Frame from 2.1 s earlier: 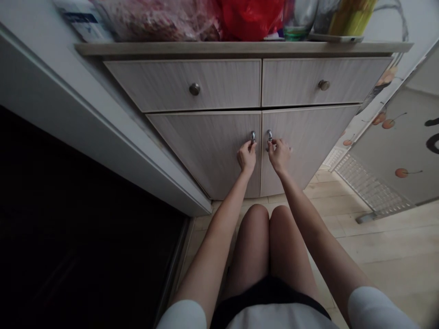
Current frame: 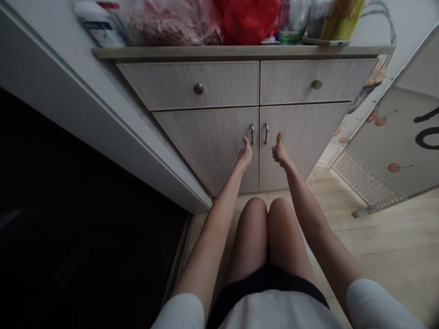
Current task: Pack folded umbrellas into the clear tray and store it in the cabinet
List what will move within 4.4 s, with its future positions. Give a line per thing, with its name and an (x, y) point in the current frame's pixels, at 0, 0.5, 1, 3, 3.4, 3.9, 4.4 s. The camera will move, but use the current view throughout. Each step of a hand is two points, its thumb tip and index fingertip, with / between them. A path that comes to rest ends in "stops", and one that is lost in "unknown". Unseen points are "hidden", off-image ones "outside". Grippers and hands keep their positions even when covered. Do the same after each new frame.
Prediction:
light wood cabinet door: (219, 150) (220, 151) (219, 154) (139, 192) stops
light wood cabinet door: (297, 146) (296, 147) (299, 148) (351, 165) stops
clear plastic tray: hidden hidden hidden (270, 132) (270, 132) (271, 131) (279, 138)

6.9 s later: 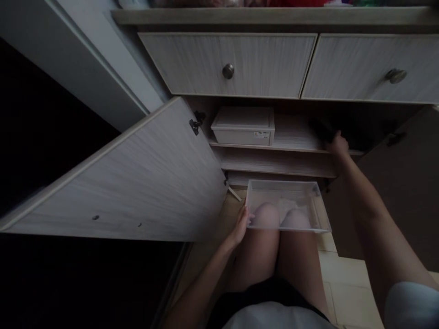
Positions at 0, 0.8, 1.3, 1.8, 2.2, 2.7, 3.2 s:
blue plaid folded umbrella: (321, 131) (291, 201) (281, 195) (280, 194) (286, 192) stops
right hand: (323, 143)/(335, 134) (314, 209)/(307, 199) (300, 201)/(293, 192) (296, 200)/(293, 193) (333, 149)/(337, 142) (339, 144)/(347, 135) (331, 146)/(339, 142)

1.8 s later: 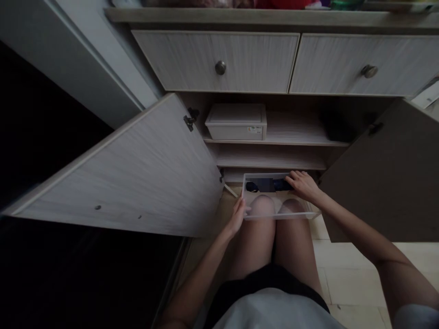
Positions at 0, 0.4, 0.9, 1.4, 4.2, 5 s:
navy plaid folded umbrella: hidden hidden (328, 125) (322, 129) (279, 195) (278, 195)
black plaid folded umbrella: hidden hidden hidden (342, 126) (335, 127) (285, 198)
right hand: (288, 190)/(286, 183) (320, 141)/(325, 135) (327, 137)/(333, 129) (319, 138)/(326, 135) (331, 134)/(350, 126) (310, 201)/(301, 193)

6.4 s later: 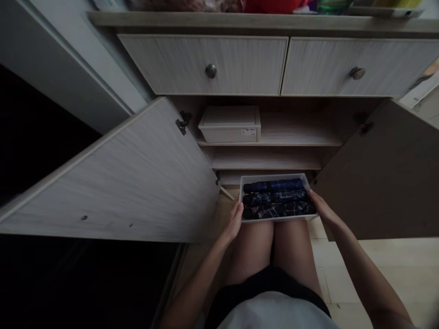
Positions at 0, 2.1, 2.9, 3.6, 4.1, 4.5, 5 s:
clear plastic tray: (276, 198) (278, 198) (283, 197) (320, 190) (314, 192) (303, 193) (285, 191)
white plastic drawer box: (230, 124) (229, 130) (226, 140) (231, 178) (236, 182) (247, 187) (260, 189)
blue plaid folded umbrella: (274, 186) (279, 185) (281, 185) (321, 175) (313, 178) (304, 179) (307, 178)
navy plaid folded umbrella: (276, 196) (280, 197) (282, 197) (320, 189) (313, 191) (304, 193) (309, 192)
black plaid folded umbrella: (278, 210) (280, 211) (283, 211) (318, 203) (314, 207) (305, 207) (312, 206)
left hand: (242, 201)/(243, 192) (204, 124)/(202, 133) (194, 140)/(200, 145) (188, 188)/(199, 185) (192, 192)/(203, 189) (203, 194)/(213, 194) (216, 196)/(226, 196)
right hand: (309, 190)/(298, 189) (311, 192)/(301, 190) (316, 194)/(306, 194) (363, 197)/(354, 191) (354, 192)/(344, 189) (336, 190)/(327, 188) (319, 188)/(311, 186)

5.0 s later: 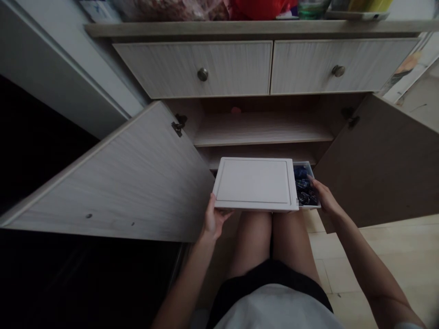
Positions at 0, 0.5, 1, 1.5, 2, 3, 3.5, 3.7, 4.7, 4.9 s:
white plastic drawer box: (255, 184) (265, 183) (266, 167) (269, 135) (267, 129) (266, 121) (265, 117) stops
left hand: (213, 193)/(223, 193) (224, 192)/(232, 191) (234, 178)/(236, 178) (248, 140)/(246, 144) (251, 137)/(238, 128) (264, 137)/(255, 122) (262, 130)/(255, 115) (262, 128)/(255, 112) (247, 128)/(243, 117) (217, 164)/(214, 157)
right hand: (311, 180)/(304, 179) (303, 177)/(292, 181) (299, 174)/(297, 166) unknown

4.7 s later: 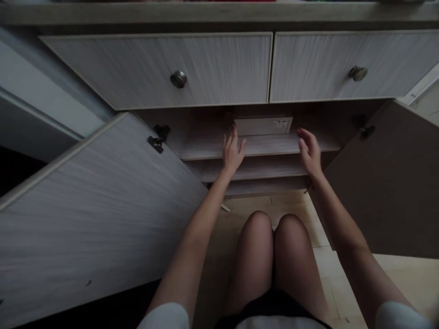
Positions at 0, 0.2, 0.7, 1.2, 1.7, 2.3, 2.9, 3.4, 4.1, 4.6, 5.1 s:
light wood cabinet door: (103, 216) (103, 216) (121, 212) (136, 208) (196, 189) (215, 173) (217, 164) (217, 160) stops
light wood cabinet door: (387, 181) (387, 181) (390, 185) (394, 189) (369, 184) (331, 172) (323, 162) (321, 157) stops
left hand: (244, 141)/(238, 127) (207, 191)/(203, 180) unknown

